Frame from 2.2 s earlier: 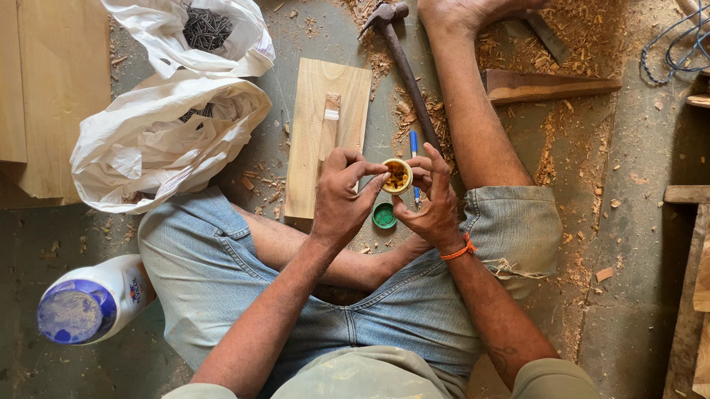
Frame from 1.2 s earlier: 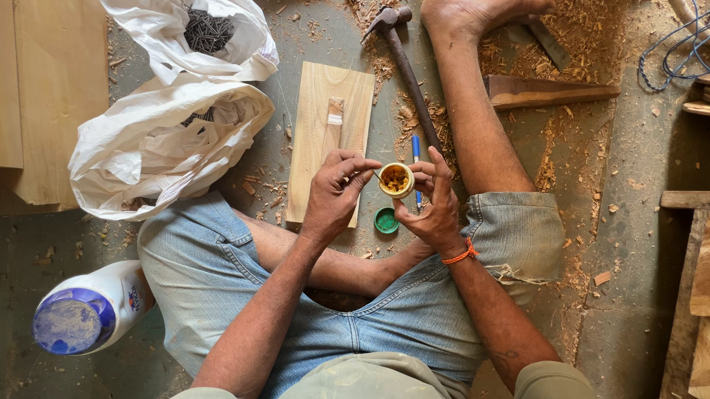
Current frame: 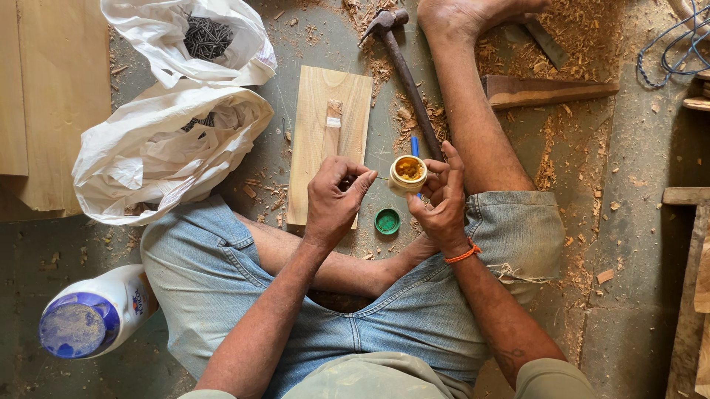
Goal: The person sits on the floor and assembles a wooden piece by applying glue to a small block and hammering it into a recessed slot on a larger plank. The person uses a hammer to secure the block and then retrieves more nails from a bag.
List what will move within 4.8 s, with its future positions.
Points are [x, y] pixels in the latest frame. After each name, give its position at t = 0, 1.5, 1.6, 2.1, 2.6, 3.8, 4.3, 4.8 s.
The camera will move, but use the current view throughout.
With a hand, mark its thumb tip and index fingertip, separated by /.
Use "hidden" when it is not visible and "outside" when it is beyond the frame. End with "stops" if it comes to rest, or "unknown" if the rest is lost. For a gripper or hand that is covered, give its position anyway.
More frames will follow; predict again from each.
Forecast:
small jar of yellow grease: [408, 174] [404, 176] [398, 180] [404, 157] [367, 117] stops
thin metal nail: hidden [383, 176] [387, 177] [357, 135] [330, 99] hidden hidden hidden
claw hammer: [405, 78] [405, 78] [405, 78] [405, 78] [402, 71] [370, 92] [364, 97] [387, 101]
left hand: [372, 175]/[367, 177] [373, 183]/[371, 173] [373, 184]/[375, 174] [351, 168]/[346, 159] [327, 102]/[331, 95] [336, 106]/[332, 76] stops
right hand: [409, 194]/[446, 142] [411, 198]/[438, 145] [408, 202]/[434, 147] [408, 181]/[434, 134] [424, 131]/[430, 105] [386, 136]/[391, 97] [387, 135]/[384, 98] [398, 141]/[408, 104]

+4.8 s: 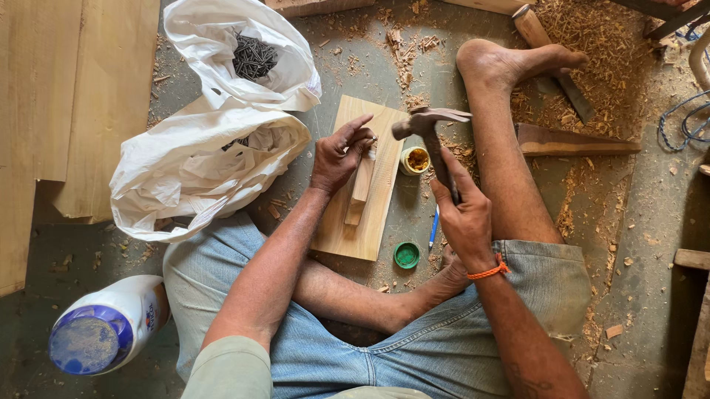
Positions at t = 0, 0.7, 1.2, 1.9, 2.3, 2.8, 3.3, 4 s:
claw hammer: [435, 152] [418, 151] [416, 147] [410, 154] [449, 129] [535, 72] [558, 58] [452, 132]
small narrow wooden block: [362, 182] [362, 182] [362, 182] [362, 182] [361, 169] [361, 157] stops
left hand: [370, 141]/[370, 115] [371, 143]/[372, 135] [371, 141]/[372, 134] [370, 145]/[369, 139] [376, 164]/[355, 142] stops
right hand: [433, 185]/[447, 151] [418, 173]/[422, 139] [428, 174]/[426, 141] [424, 172]/[419, 135] [440, 157]/[456, 117] [500, 128]/[505, 103] [506, 113]/[508, 110] [449, 141]/[453, 127]

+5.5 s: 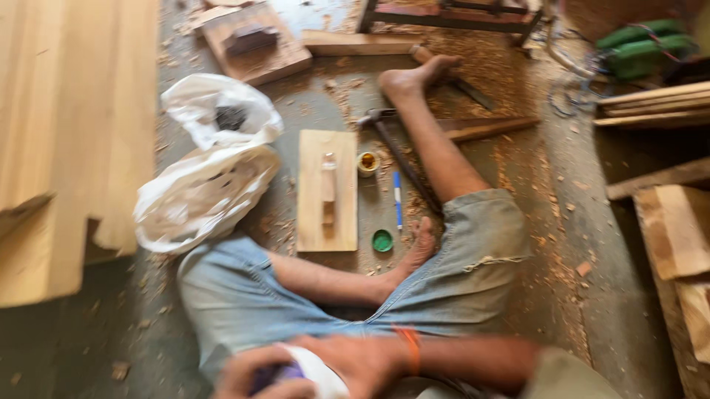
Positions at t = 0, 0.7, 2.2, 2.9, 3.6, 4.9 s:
small narrow wooden block: [328, 191] [328, 191] [328, 191] [320, 176] [306, 183] [343, 228]
white plastic glue jar: [311, 375] [387, 371] [401, 257] [376, 175] [372, 170] [372, 170]
blue round lid: [272, 379] hidden [308, 247] [257, 202] stops
left hand: [302, 393]/[298, 371] [377, 383]/[389, 364] [305, 254]/[291, 262] [334, 185]/[309, 173] [306, 181]/[301, 179] [332, 216]/[354, 221]
right hand: outside/[275, 356] [410, 390]/[350, 363] [395, 283]/[404, 230] [364, 194]/[398, 172] [363, 199]/[372, 166] [395, 205]/[361, 179]

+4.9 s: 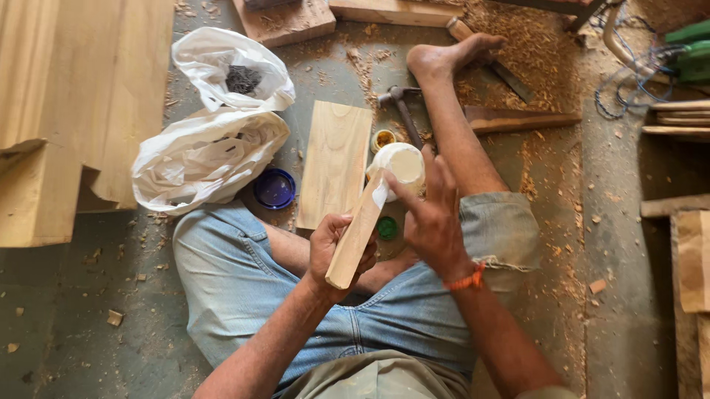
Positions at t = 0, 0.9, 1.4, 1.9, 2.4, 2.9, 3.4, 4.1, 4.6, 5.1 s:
small narrow wooden block: [357, 231] [344, 232] [336, 230] [361, 227] [359, 224] [357, 218] [358, 228] [356, 246] [353, 231] [337, 224]
left hand: [347, 217]/[369, 225] [333, 220]/[356, 228] [323, 221]/[345, 228] [346, 214]/[367, 223] [344, 211]/[366, 221] [339, 207]/[365, 211] [340, 217]/[366, 223] [343, 230]/[364, 227] [332, 219]/[361, 217] [320, 217]/[340, 217]
right hand: [415, 215]/[382, 183] [387, 206]/[402, 169] [421, 207]/[419, 180] [392, 253]/[366, 219] [390, 235]/[362, 211] [374, 248]/[348, 250] [375, 233]/[349, 236] [401, 206]/[368, 190] [373, 240]/[343, 231] [378, 241]/[338, 237]

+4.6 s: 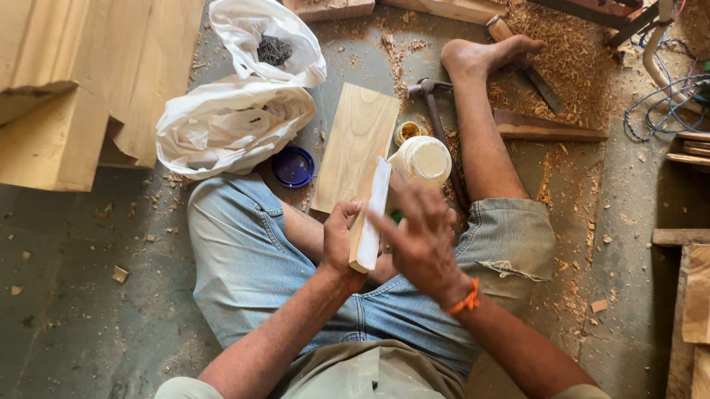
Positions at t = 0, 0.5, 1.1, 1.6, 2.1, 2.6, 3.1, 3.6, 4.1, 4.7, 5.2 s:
thin metal nail: hidden hidden hidden hidden hidden [324, 108] [349, 114] [354, 114] [361, 122] stops
claw hammer: [439, 129] [439, 129] [439, 129] [439, 129] [439, 129] [439, 129] [439, 129] [439, 129] [431, 119] [445, 106] [415, 111]
small narrow wooden block: [371, 215] [355, 206] [359, 210] [353, 202] [353, 201] [337, 142] [347, 134] [350, 132] [357, 137] stops
white plastic glue jar: [420, 163] [420, 163] [420, 163] [420, 163] [420, 163] [415, 149] [431, 21] [423, 35] stops
left hand: [352, 200]/[380, 203] [338, 197]/[358, 200] [351, 197]/[370, 205] [342, 194]/[361, 199] [338, 187]/[362, 196] [337, 142]/[317, 123] [352, 145]/[336, 130] [355, 150]/[340, 130] [369, 149]/[344, 122] [362, 150]/[348, 128] [360, 152]/[346, 133]
right hand: [393, 226]/[365, 212] [397, 228]/[360, 219] [412, 229]/[381, 202] [396, 218]/[385, 171] [402, 213]/[399, 179] [397, 163]/[468, 126] [424, 37]/outside [436, 122]/[464, 87] [436, 149]/[440, 118] [438, 128]/[456, 108] [415, 135]/[425, 107]

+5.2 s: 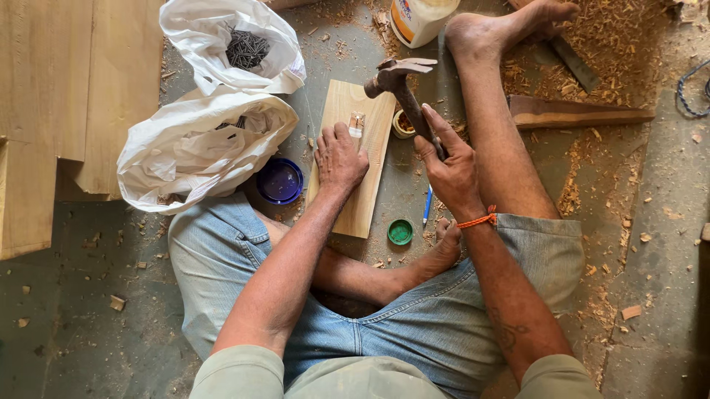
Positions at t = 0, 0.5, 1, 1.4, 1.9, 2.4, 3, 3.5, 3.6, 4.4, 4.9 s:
claw hammer: [415, 113] [387, 122] [377, 117] [450, 125] [446, 137] [396, 123] [454, 96] [438, 130] [431, 131] [407, 130] [598, 68]
right hand: [416, 142]/[427, 107] [400, 149]/[398, 117] [399, 147]/[400, 122] [444, 160]/[461, 130] [440, 168]/[456, 139] [405, 149]/[407, 118] [421, 133]/[426, 111] [437, 154]/[450, 126] [432, 157]/[446, 128] [411, 155]/[421, 125] [548, 102]/[536, 112]

